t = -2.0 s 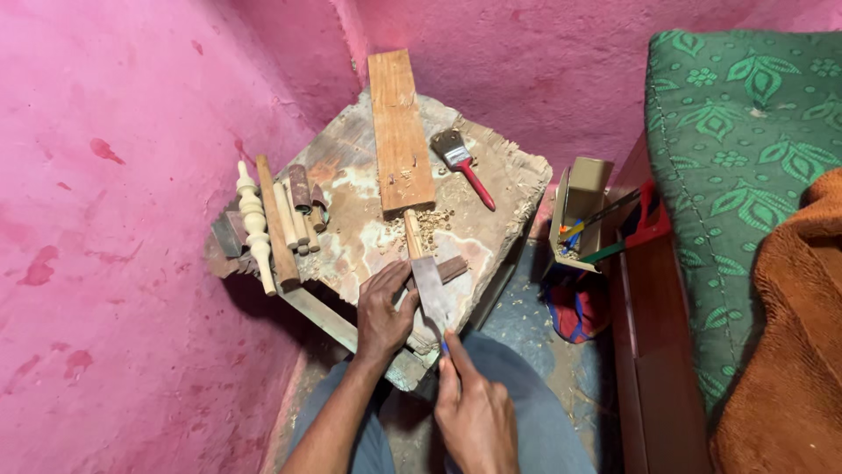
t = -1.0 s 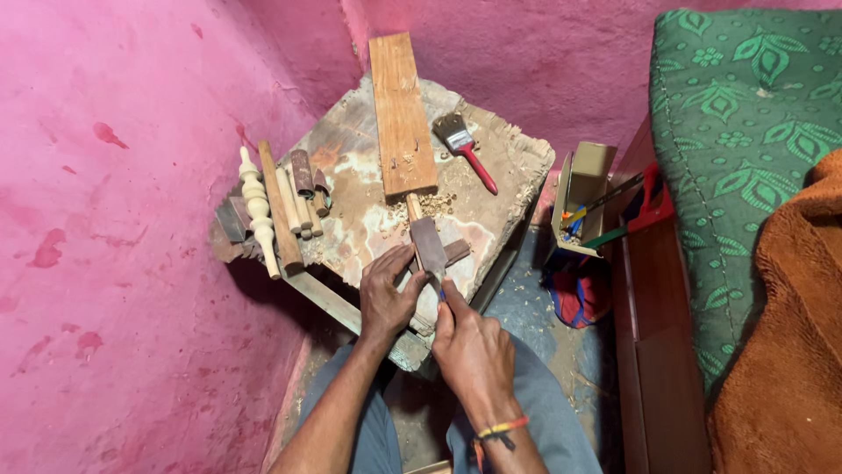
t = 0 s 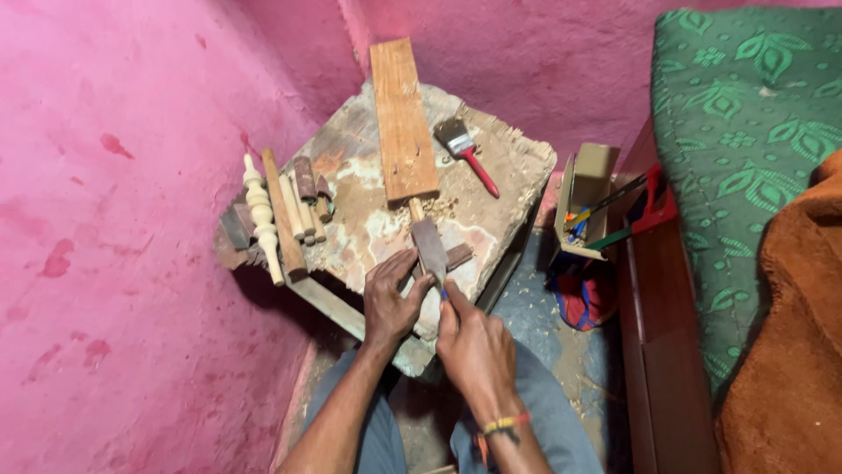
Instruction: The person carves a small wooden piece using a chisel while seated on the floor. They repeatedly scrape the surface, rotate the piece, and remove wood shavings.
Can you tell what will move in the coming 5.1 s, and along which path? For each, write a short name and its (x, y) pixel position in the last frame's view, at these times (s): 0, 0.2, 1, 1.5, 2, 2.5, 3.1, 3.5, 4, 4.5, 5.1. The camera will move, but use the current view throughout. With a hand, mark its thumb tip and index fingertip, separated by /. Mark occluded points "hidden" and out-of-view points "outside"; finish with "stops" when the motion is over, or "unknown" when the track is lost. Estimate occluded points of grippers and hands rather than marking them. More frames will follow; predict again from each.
wide-bladed chisel with blue collar: (438, 279) (442, 289) (440, 289) (442, 291) (439, 269) (435, 275) (429, 254) (452, 291) (446, 308) (447, 284) (440, 289)
right hand: (447, 317)/(452, 295) (448, 324)/(454, 296) (450, 323)/(452, 302) (451, 319)/(454, 290) (446, 311)/(452, 288) (443, 303)/(446, 278) (439, 299)/(443, 283) (463, 325)/(466, 301) (456, 355)/(458, 329) (451, 326)/(455, 303) (444, 306)/(447, 284)

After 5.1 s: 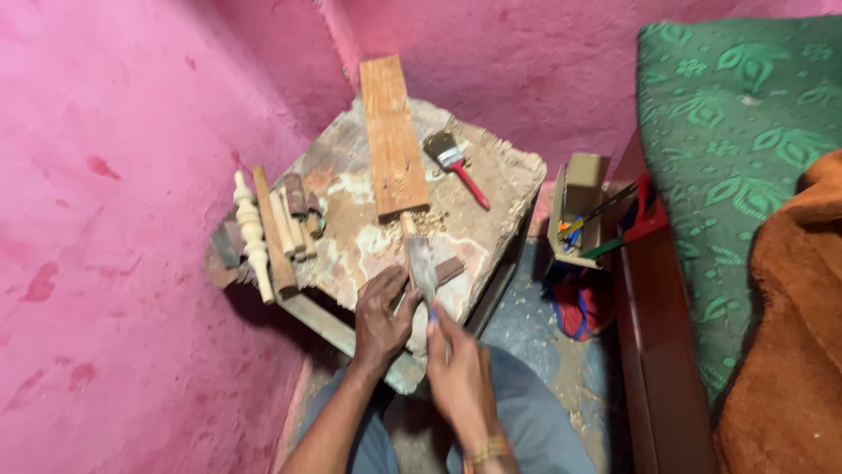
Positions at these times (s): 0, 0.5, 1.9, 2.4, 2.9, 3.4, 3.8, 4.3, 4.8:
wide-bladed chisel with blue collar: (428, 295) (430, 282) (417, 278) (423, 287) (428, 312) (432, 305) (429, 307) (428, 279) (418, 295)
right hand: (431, 312)/(434, 290) (437, 325)/(440, 302) (426, 300)/(427, 282) (434, 315)/(433, 294) (439, 346)/(442, 320) (441, 350)/(443, 322) (437, 330)/(439, 303) (434, 327)/(436, 300) (427, 316)/(429, 286)

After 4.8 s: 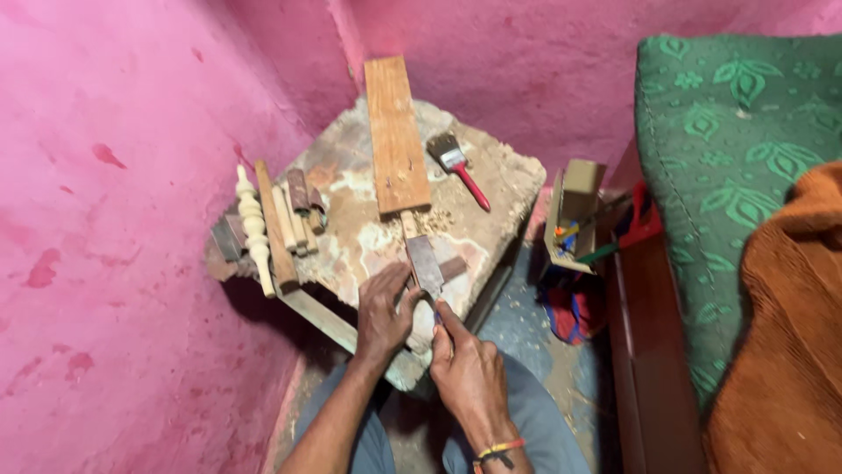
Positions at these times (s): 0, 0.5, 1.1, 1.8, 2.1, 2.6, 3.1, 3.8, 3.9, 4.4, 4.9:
wide-bladed chisel with blue collar: (433, 295) (438, 265) (434, 249) (441, 305) (447, 313) (446, 298) (444, 326) (443, 316) (446, 289) (443, 316) (444, 285)
right hand: (441, 316)/(444, 286) (443, 300)/(444, 275) (438, 285)/(441, 265) (455, 340)/(457, 316) (459, 351)/(461, 324) (454, 331)/(454, 309) (456, 352)/(456, 320) (453, 341)/(454, 317) (452, 338)/(454, 312) (451, 335)/(451, 303) (449, 329)/(450, 305)

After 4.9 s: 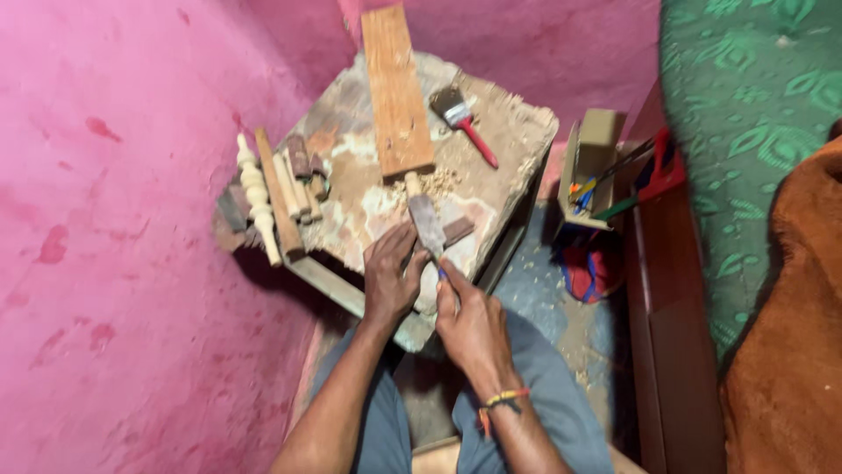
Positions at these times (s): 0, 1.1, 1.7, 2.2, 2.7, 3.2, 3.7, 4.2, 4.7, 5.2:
wide-bladed chisel with blue collar: (435, 253) (434, 259) (428, 252) (432, 249) (431, 239) (431, 245) (445, 231) (444, 283) (444, 270) (439, 306)
left hand: (420, 263)/(409, 238) (422, 258)/(412, 232) (420, 256)/(407, 229) (423, 258)/(410, 234) (424, 260)/(411, 237) (423, 252)/(412, 229) (421, 256)/(405, 222) (421, 255)/(405, 228) stops
right hand: (441, 298)/(442, 274) (440, 285)/(442, 259) (431, 271)/(431, 246) (441, 281)/(443, 258) (440, 278)/(441, 254) (434, 265)/(436, 242) (451, 268)/(453, 247) (460, 326)/(464, 302) (451, 314)/(455, 288) (447, 333)/(448, 295)

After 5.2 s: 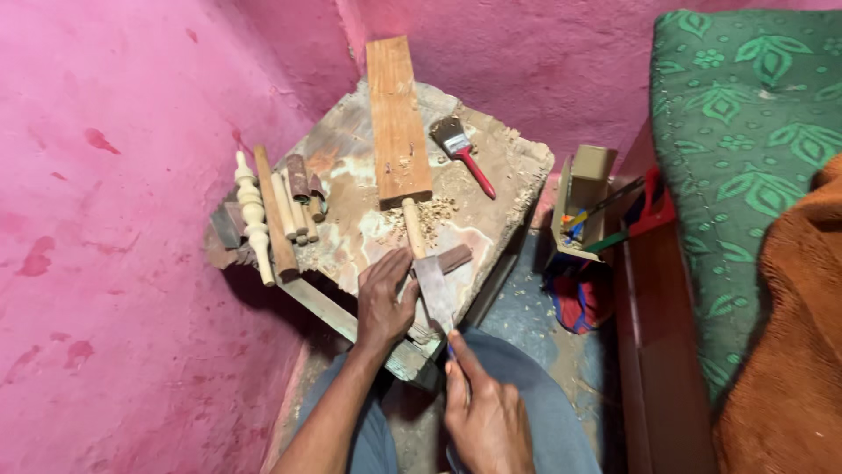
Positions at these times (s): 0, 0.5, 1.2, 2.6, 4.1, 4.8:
wide-bladed chisel with blue collar: (445, 321) (445, 298) (446, 298) (437, 255) (441, 282) (439, 276)
right hand: (453, 349)/(454, 311) (454, 338)/(457, 311) (455, 324)/(457, 291) (442, 291)/(447, 267) stops

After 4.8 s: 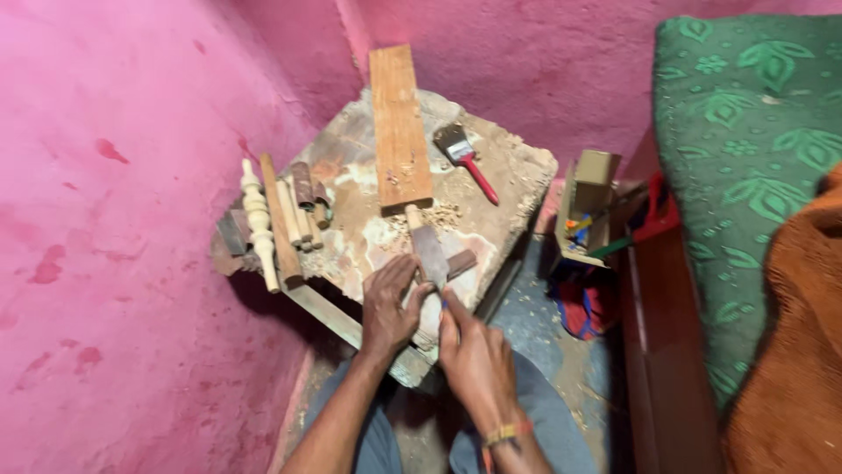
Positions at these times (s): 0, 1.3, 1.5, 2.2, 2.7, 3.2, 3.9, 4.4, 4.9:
wide-bladed chisel with blue collar: (438, 283) (438, 289) (435, 284) (433, 274) (433, 252) (429, 256) (443, 252) (448, 249) (477, 218)
left hand: (431, 276)/(415, 250) (423, 279)/(413, 250) (419, 284)/(408, 257) (424, 272)/(410, 247) (420, 278)/(409, 253) (424, 279)/(407, 256) (377, 433)/(420, 404) (388, 379)/(417, 343) (388, 230)/(376, 203)
right hand: (444, 305)/(445, 280) (446, 312)/(447, 287) (442, 319)/(443, 292) (440, 297)/(441, 271) (439, 299)/(441, 278) (438, 280)/(442, 257) (441, 283)/(448, 256) (442, 282)/(452, 255) (459, 254)/(468, 247)

